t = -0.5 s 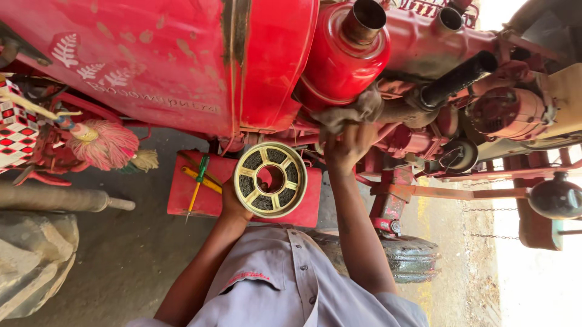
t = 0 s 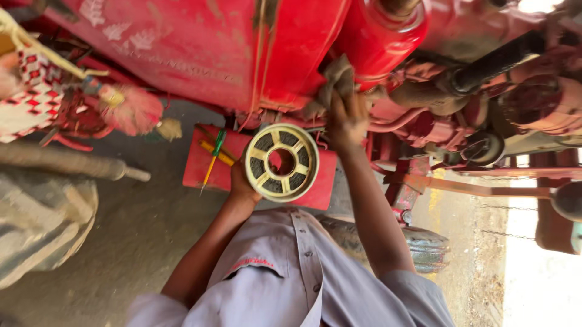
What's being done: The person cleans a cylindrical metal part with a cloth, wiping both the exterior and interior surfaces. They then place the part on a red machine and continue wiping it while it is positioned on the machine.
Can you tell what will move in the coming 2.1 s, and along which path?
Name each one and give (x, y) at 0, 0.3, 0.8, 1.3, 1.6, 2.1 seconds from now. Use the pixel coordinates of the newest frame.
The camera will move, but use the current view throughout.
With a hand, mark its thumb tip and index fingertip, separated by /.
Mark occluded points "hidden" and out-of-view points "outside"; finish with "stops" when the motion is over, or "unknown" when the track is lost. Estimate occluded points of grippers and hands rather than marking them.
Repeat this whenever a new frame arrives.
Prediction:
cylindrical metal filter: (281, 162) (279, 159) (289, 174) (309, 154) (291, 139) (280, 146)
dirty brown cloth: (335, 84) (324, 142) (324, 199) (328, 185) (307, 166) (306, 216)
left hand: (247, 149)/(261, 139) (244, 144)/(259, 132) (259, 156)/(275, 150) (274, 154)/(278, 149) (256, 172)/(261, 173) (300, 224)/(314, 197)
right hand: (335, 99)/(336, 84) (332, 155)/(326, 143) (332, 183)/(328, 176) (331, 166)/(327, 169) (311, 147)/(316, 149) (305, 218)/(299, 204)

